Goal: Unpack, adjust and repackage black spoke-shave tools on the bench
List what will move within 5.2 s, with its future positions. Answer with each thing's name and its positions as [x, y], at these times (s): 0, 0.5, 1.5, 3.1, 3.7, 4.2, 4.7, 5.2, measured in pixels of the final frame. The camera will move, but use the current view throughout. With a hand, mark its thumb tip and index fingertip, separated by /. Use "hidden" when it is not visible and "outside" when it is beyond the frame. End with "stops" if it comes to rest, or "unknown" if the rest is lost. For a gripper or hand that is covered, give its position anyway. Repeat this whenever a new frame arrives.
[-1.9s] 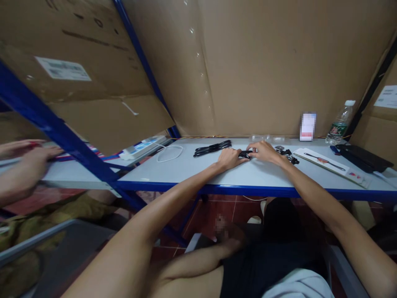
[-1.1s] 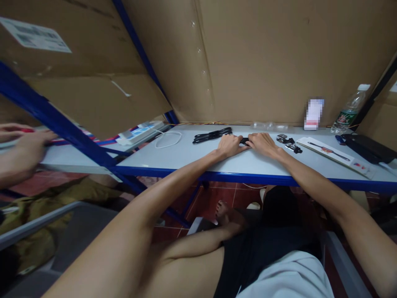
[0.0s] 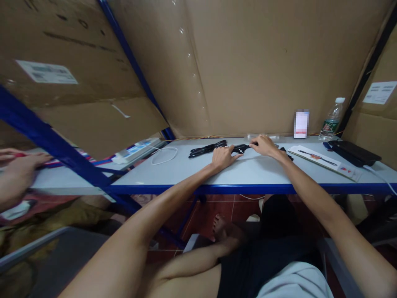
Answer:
black spokeshave: [241, 148] [238, 150] [240, 150] hidden [224, 141] stops
black spokeshave: [207, 151] [207, 151] [207, 151] [203, 150] [206, 154] [238, 158] stops
left hand: [242, 155]/[233, 152] [242, 154]/[234, 152] [241, 155]/[233, 153] [204, 155]/[209, 148] [205, 156]/[205, 159] [239, 161]/[238, 163] [235, 162]/[234, 160] [237, 159]/[235, 160]
right hand: [250, 145]/[250, 147] [240, 150]/[243, 152] [252, 150]/[251, 149] unknown

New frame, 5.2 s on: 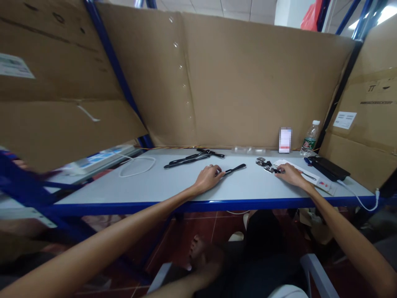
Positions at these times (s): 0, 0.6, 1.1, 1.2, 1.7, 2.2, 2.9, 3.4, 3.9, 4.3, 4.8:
black spokeshave: [223, 173] [227, 171] [228, 173] [228, 172] [228, 172] [228, 173] [232, 173] stops
flat steel blade: hidden hidden hidden hidden [266, 163] [263, 160] [265, 160] [240, 159] [231, 167] [233, 174] [233, 175]
right hand: [276, 173]/[277, 171] [281, 174]/[278, 169] [279, 170]/[278, 167] [275, 168]/[274, 166] [268, 172]/[271, 170] [266, 164]/[267, 163] [265, 158]/[264, 157] [240, 157]/[238, 154] [234, 168]/[231, 164] [233, 168]/[232, 167] [234, 169]/[233, 171]

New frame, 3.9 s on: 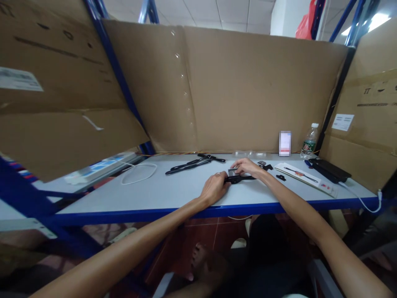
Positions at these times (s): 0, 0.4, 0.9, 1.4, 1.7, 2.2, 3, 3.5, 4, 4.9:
flat steel blade: [233, 172] [234, 180] [235, 180] [235, 182] [235, 180] [235, 181] [236, 180] [234, 181] hidden hidden
black cap plate: [281, 177] [281, 177] [281, 177] [281, 177] [281, 177] [281, 177] [281, 176] [238, 175] [231, 177] [231, 177]
right hand: [236, 173]/[232, 169] [235, 173]/[234, 172] [236, 175]/[235, 176] [237, 174]/[236, 176] [239, 170]/[237, 172] [278, 167]/[277, 168] [280, 178]/[281, 176] [241, 174]/[239, 173] [234, 175]/[230, 175] [235, 174]/[231, 175]

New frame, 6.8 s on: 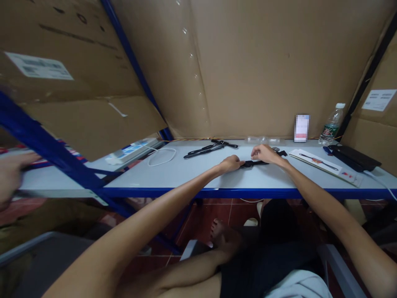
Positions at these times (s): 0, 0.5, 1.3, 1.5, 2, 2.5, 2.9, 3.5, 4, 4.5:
small silver screw: hidden hidden hidden hidden [275, 156] [246, 160] [246, 160] [246, 161] [245, 161] hidden
right hand: [252, 158]/[251, 157] [251, 163]/[252, 164] [272, 133]/[276, 138] [278, 157]/[283, 156] [272, 156]/[272, 155] [249, 163]/[246, 161] [250, 160]/[245, 162] [251, 160]/[243, 163] [250, 160]/[243, 164] [247, 161]/[244, 164]

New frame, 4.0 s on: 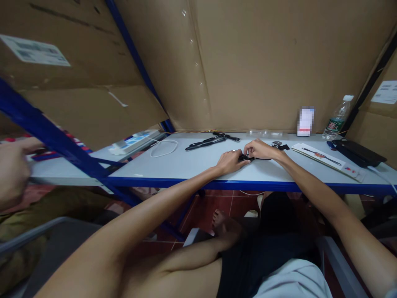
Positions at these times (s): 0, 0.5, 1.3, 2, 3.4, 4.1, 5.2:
small silver screw: [247, 154] hidden hidden hidden hidden hidden [250, 146]
right hand: [252, 153]/[245, 157] [249, 154]/[245, 157] [250, 155]/[246, 158] [250, 156]/[246, 159] [247, 157]/[248, 158] [248, 158]/[248, 157] [247, 145]/[249, 150]

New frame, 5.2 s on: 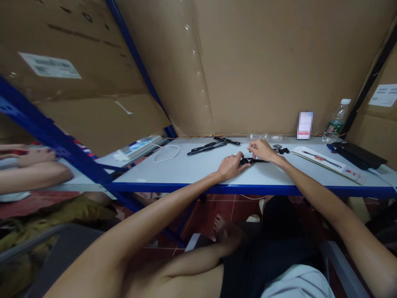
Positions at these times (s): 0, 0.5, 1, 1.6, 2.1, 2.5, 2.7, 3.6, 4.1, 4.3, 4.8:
small silver screw: [250, 150] [249, 156] [247, 157] [246, 158] [247, 157] [247, 157] [247, 157] hidden hidden [249, 160] [249, 160]
right hand: [248, 149]/[249, 154] [245, 151]/[246, 156] [245, 153]/[245, 157] [244, 153]/[245, 158] [245, 152]/[246, 157] [243, 152]/[245, 157] [244, 152]/[245, 157] [246, 157]/[253, 162] [249, 159]/[251, 164] [251, 152]/[253, 156] [254, 162]/[256, 161]

